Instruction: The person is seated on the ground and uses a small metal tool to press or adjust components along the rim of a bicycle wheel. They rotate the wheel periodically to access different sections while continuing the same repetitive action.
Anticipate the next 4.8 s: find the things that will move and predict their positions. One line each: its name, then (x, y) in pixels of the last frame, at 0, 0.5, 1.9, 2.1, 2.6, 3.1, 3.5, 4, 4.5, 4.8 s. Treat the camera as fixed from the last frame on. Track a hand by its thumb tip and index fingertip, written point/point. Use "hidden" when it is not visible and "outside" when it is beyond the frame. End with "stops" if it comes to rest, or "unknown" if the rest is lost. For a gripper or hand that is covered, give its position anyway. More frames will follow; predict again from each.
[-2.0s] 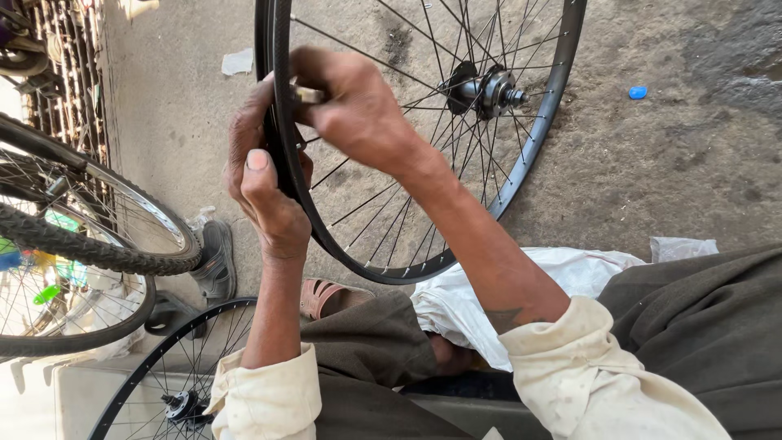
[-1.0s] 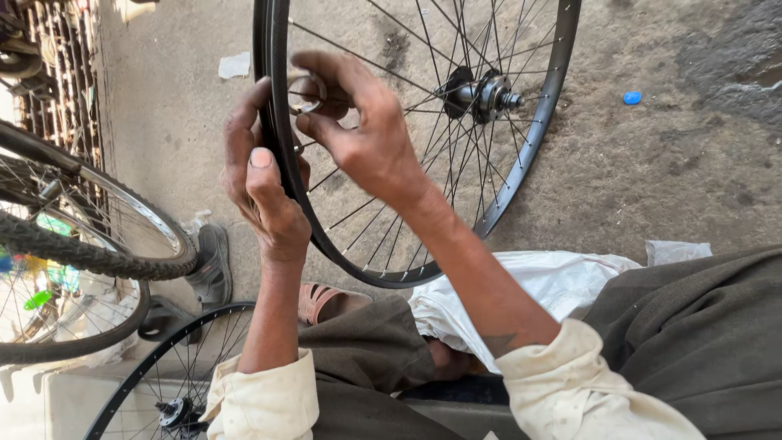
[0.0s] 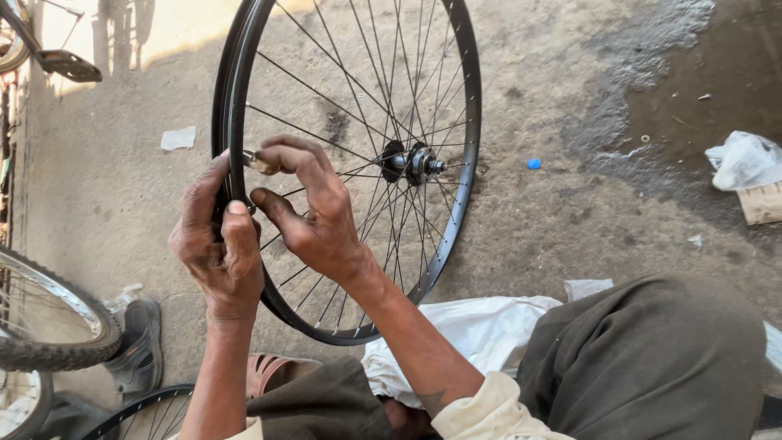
black spoked bicycle wheel without tire: (357, 149) (369, 151) (366, 148) (370, 148) (367, 148) (376, 151) (379, 154) (384, 154) stops
small round metal spoke wrench: (255, 160) (295, 135) (281, 124) (289, 142) (271, 140) (269, 155) (278, 160) (281, 156) (291, 156) (291, 148)
left hand: (234, 206)/(228, 165) (304, 223)/(241, 165) (285, 194)/(245, 120) (285, 202)/(252, 131) (272, 202)/(237, 134) (273, 218)/(242, 148) (274, 220)/(247, 158) (275, 222)/(247, 156) (279, 214)/(252, 150) (292, 227)/(247, 184)
right hand: (254, 195)/(263, 155) (297, 151)/(298, 138) (297, 137)/(280, 94) (271, 134)/(269, 118) (275, 165)/(274, 153) (272, 160)/(264, 145) (278, 186)/(262, 129) (274, 186)/(266, 140) (277, 184)/(281, 172) (282, 165)/(296, 169)

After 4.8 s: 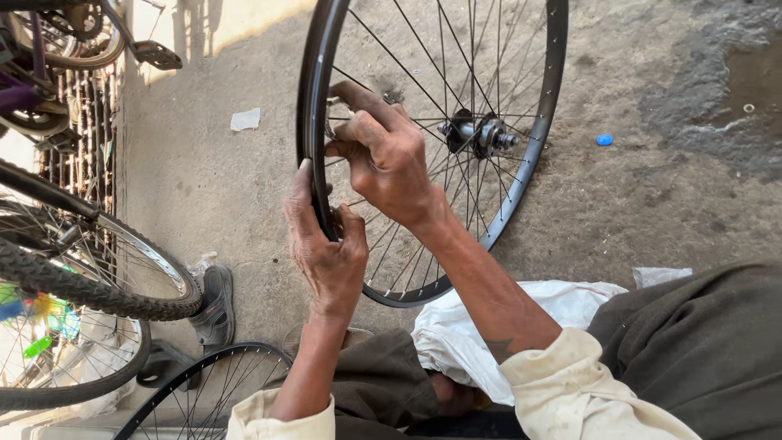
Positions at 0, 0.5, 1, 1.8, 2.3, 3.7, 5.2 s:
black spoked bicycle wheel without tire: (437, 127) (448, 122) (433, 116) (447, 114) (437, 114) (453, 97) (465, 76)
small round metal spoke wrench: (338, 123) (371, 122) (329, 132) (333, 140) (332, 127) (347, 95) (372, 89)
left hand: (338, 203)/(295, 159) (340, 186)/(306, 147) (327, 185)/(295, 137) (334, 186)/(310, 130) (324, 180)/(296, 126) (347, 166)/(317, 96) (368, 158)/(344, 82)
right hand: (330, 140)/(343, 144) (370, 145)/(371, 136) (346, 141)/(335, 138) (318, 131)/(315, 105) (321, 137)/(318, 108) (355, 110)/(349, 103) (372, 111)/(373, 102)

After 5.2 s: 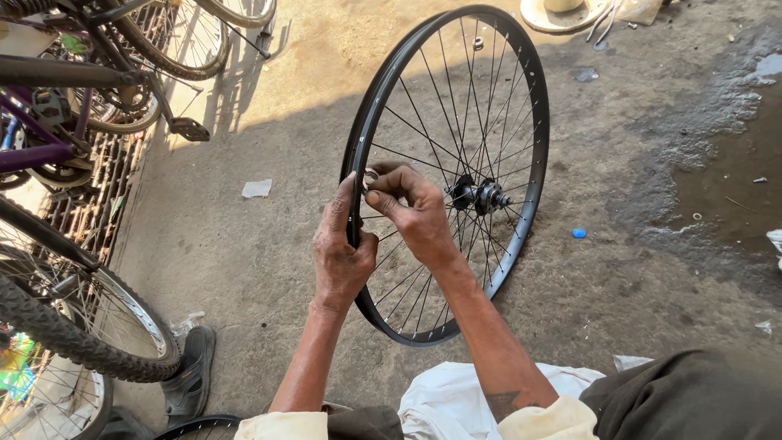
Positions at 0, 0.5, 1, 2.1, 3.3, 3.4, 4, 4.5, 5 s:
black spoked bicycle wheel without tire: (447, 177) (445, 178) (445, 178) (450, 186) (431, 204) (432, 203) (429, 192) (428, 189) (425, 186)
small round metal spoke wrench: (370, 181) (369, 182) (370, 182) (369, 190) (358, 185) (360, 187) (360, 192) (352, 187) (365, 175)
left hand: (362, 236)/(348, 174) (357, 237)/(341, 176) (357, 232)/(346, 171) (353, 228)/(348, 188) (350, 221)/(342, 183) (347, 221)/(341, 183) (336, 222)/(333, 181) (329, 222)/(329, 182) (342, 231)/(312, 184)
right hand: (368, 198)/(370, 191) (364, 201)/(364, 159) (363, 205)/(363, 194) (375, 208)/(370, 200) (351, 209)/(350, 174) (353, 208)/(356, 173) (349, 187)/(343, 169) (345, 202)/(345, 170) (374, 174)/(371, 171)

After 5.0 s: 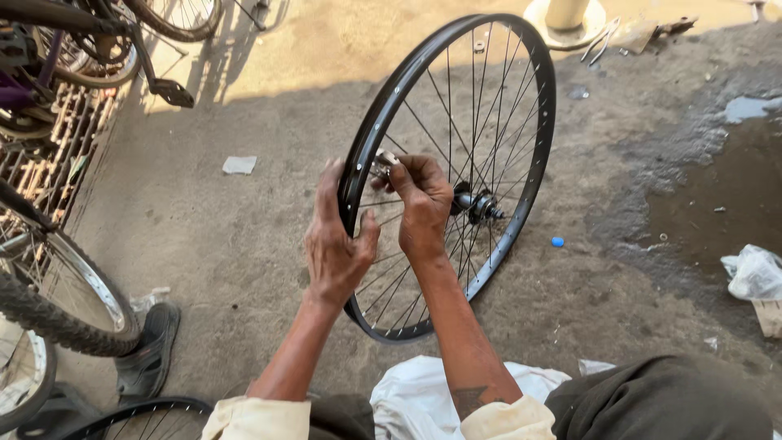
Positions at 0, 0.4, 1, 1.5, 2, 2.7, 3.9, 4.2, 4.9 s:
black spoked bicycle wheel without tire: (448, 181) (443, 197) (429, 195) (427, 194) (424, 192) (414, 199) (425, 203) (425, 204) (430, 181)
small round metal spoke wrench: (385, 164) (407, 179) (373, 166) (366, 171) (354, 177) (368, 170) (376, 166) (376, 164) (398, 180)
left hand: (359, 216)/(338, 165) (371, 200)/(362, 164) (351, 196)/(351, 161) (343, 197)/(344, 165) (335, 202)/(335, 169) (350, 189)/(345, 156) (357, 191)/(355, 157) (360, 185)/(360, 152) (366, 207)/(347, 175)
right hand: (394, 165)/(391, 161) (408, 195)/(408, 188) (384, 181)/(376, 171) (371, 179)/(371, 153) (347, 181)/(346, 168) (372, 178)/(370, 146) (364, 173)/(374, 149) (369, 178)/(371, 169) (401, 195)/(402, 186)

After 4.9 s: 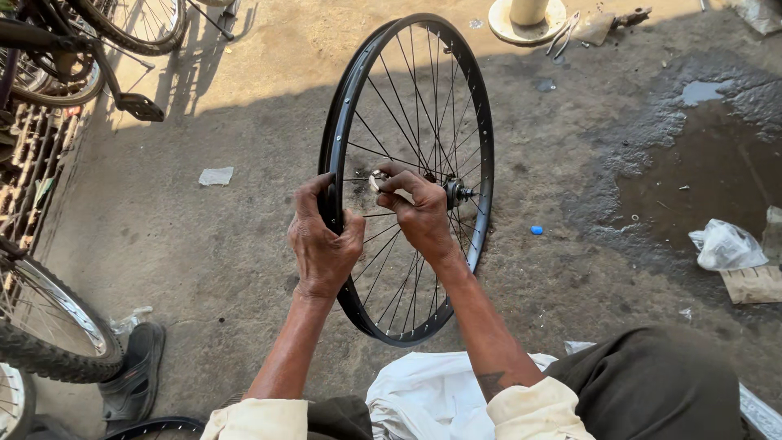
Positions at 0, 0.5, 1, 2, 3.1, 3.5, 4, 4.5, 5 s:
small round metal spoke wrench: (378, 182) (339, 181) (342, 183) (347, 164) (357, 145) (356, 132) (379, 139) (339, 168) (337, 167)
left hand: (348, 211)/(327, 180) (337, 214)/(318, 181) (342, 214)/(326, 177) (335, 188)/(325, 154) (334, 205)/(323, 154) (337, 198)/(328, 165) (331, 201)/(323, 159) (324, 205)/(320, 161) (320, 204)/(320, 160)
right hand: (382, 197)/(382, 188) (345, 180)/(334, 172) (348, 187)/(340, 180) (341, 174)/(346, 155) (357, 142)/(345, 118) (351, 132)/(350, 114) (378, 159)/(380, 151) (350, 178)/(344, 167) (342, 149)/(335, 158)

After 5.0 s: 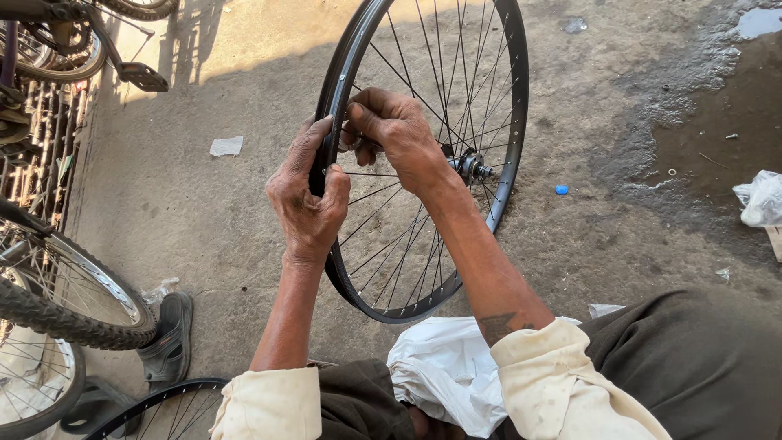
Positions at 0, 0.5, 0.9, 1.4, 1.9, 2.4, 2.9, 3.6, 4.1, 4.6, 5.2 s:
black spoked bicycle wheel without tire: (424, 147) (428, 151) (428, 151) (422, 152) (422, 153) (431, 152) (429, 153) (451, 148) (453, 151) (444, 150) (438, 151)
small round metal spoke wrench: (348, 128) (353, 132) (354, 136) (350, 128) (354, 130) (365, 125) (357, 132) (403, 83) (409, 102) (389, 143) (372, 136)
left hand: (332, 169)/(329, 121) (335, 178)/(331, 127) (338, 177)/(332, 121) (332, 166)/(324, 117) (335, 167)/(328, 116) (348, 167)/(341, 108) (340, 177)/(334, 113) (370, 191)/(360, 118) (377, 199)/(365, 125) (372, 195)/(357, 122) (365, 190)/(347, 120)
right hand: (353, 108)/(346, 119) (357, 147)/(359, 138) (344, 141)/(328, 121) (342, 135)/(347, 122) (343, 153)/(346, 146) (355, 135)/(357, 101) (356, 147)/(344, 127) (407, 88)/(400, 66) (407, 97)/(408, 81) (397, 132)/(393, 117) (380, 134)/(367, 114)

